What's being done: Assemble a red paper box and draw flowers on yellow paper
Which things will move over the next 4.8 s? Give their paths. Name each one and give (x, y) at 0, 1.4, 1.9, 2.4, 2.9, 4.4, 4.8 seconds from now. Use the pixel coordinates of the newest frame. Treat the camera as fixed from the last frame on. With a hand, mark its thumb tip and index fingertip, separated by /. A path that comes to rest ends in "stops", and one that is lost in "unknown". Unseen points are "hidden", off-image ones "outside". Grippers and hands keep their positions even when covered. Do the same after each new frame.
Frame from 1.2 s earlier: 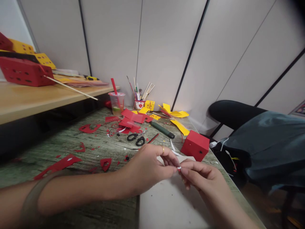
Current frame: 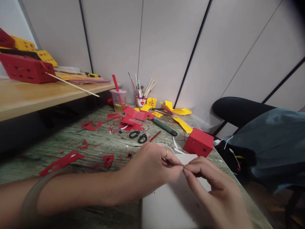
red paper box with flower decorations: (199, 143) (201, 144) (202, 136) (201, 149) (202, 152) (190, 127) (196, 128)
small red paper flower: (183, 167) (234, 200) (244, 163) (230, 147) (223, 138) hidden hidden
left hand: (177, 166)/(183, 172) (189, 151)/(207, 126) (188, 143)/(201, 119) (182, 153)/(202, 123) (184, 155)/(203, 125) (177, 129)/(184, 109) (188, 129)/(188, 111)
right hand: (186, 172)/(186, 181) (235, 198)/(243, 217) (251, 170)/(251, 174) (245, 165)/(232, 152) (245, 156)/(227, 144) (193, 140)/(209, 118) (195, 141)/(215, 120)

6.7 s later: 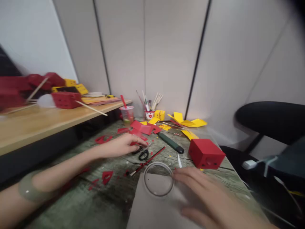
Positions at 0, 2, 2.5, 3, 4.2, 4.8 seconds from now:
red paper sheet: (142, 128) (142, 128) (137, 113) (133, 102) (133, 100) (135, 116)
yellow paper card with flower drawing: hidden hidden hidden hidden (142, 131) (134, 106)
notched red paper sheet: (138, 135) (138, 135) (138, 135) (131, 144) (128, 137) (128, 137)
left hand: (139, 147)/(149, 146) (133, 143)/(138, 132) (133, 111)/(137, 111) (126, 104)/(133, 101) (124, 105)/(133, 100) (134, 110)/(139, 107)

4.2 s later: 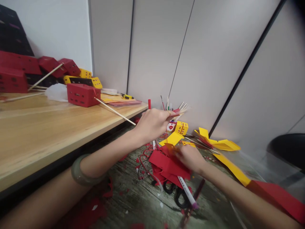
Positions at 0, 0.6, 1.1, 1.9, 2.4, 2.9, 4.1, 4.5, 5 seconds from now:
red paper sheet: (175, 112) (176, 134) (176, 125) (173, 124) (173, 128) (194, 134) hidden hidden hidden
yellow paper card with flower drawing: (171, 150) (177, 121) (172, 114) (172, 114) (175, 117) (191, 133) (170, 125) hidden hidden
notched red paper sheet: (168, 165) (168, 165) (168, 165) (169, 182) (191, 145) (199, 119) (179, 132) (171, 124) (172, 129)
thin red string: hidden hidden hidden hidden hidden hidden (186, 143) (208, 131) hidden
left hand: (168, 119)/(179, 114) (182, 128)/(185, 124) (176, 122)/(178, 118) (173, 122)/(176, 120) (174, 124)/(179, 123) (180, 135)/(196, 129) (176, 133)/(179, 133) (168, 125)/(172, 123) (165, 133)/(169, 129)
right hand: (173, 150)/(174, 149) (183, 120)/(180, 127) (178, 158)/(178, 154) (168, 163)/(170, 158) (187, 139)/(186, 143) (194, 129)/(182, 133) (196, 129)/(193, 131) (214, 125)/(210, 121) (175, 160)/(174, 157)

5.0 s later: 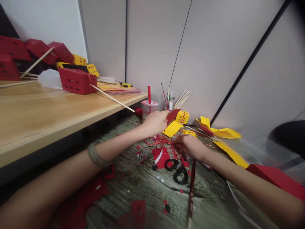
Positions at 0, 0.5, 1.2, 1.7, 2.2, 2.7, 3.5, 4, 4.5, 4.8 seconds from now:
notched red paper sheet: (173, 116) (173, 118) (174, 119) (168, 131) (161, 144) stops
small purple piece with thin red strip: hidden hidden hidden (219, 194) (228, 208) (236, 206) hidden hidden (300, 215) outside
left hand: (166, 120)/(169, 116) (165, 123)/(170, 117) (166, 125)/(170, 119) (193, 152)/(199, 142) (230, 210)/(238, 210) (225, 200)/(228, 196) outside/(234, 218) unknown
right hand: (175, 147)/(174, 144) (171, 147)/(170, 144) (173, 142)/(174, 141) (213, 174)/(213, 181) (221, 198)/(220, 207) (237, 203)/(233, 205) (241, 219)/(237, 214) unknown

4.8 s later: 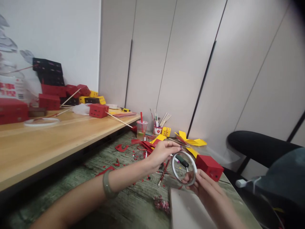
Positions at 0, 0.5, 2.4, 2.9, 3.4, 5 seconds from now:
white double-sided tape roll: (184, 168) (182, 187) hidden hidden (182, 178) (185, 171)
left hand: (182, 149)/(183, 150) (184, 164)/(184, 167) unknown
right hand: (195, 174)/(188, 175) (189, 183)/(187, 194) (82, 90)/(83, 83) unknown

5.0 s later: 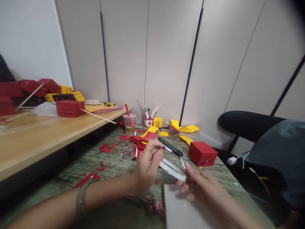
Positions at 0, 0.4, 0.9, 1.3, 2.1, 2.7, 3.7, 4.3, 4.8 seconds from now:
white double-sided tape roll: (172, 170) (171, 177) (192, 180) (197, 181) (195, 181) (196, 180) (197, 179) (191, 196) (190, 194)
small purple piece with thin red strip: hidden hidden (174, 155) (182, 170) (182, 172) (183, 172) (183, 172) (180, 177) (180, 165)
left hand: (161, 150)/(164, 150) (166, 148)/(166, 151) (174, 156)/(176, 159) (179, 167)/(181, 174) (180, 169)/(182, 178) (180, 171)/(183, 184) (180, 175)/(183, 185) (175, 178)/(181, 189) (177, 162)/(182, 167)

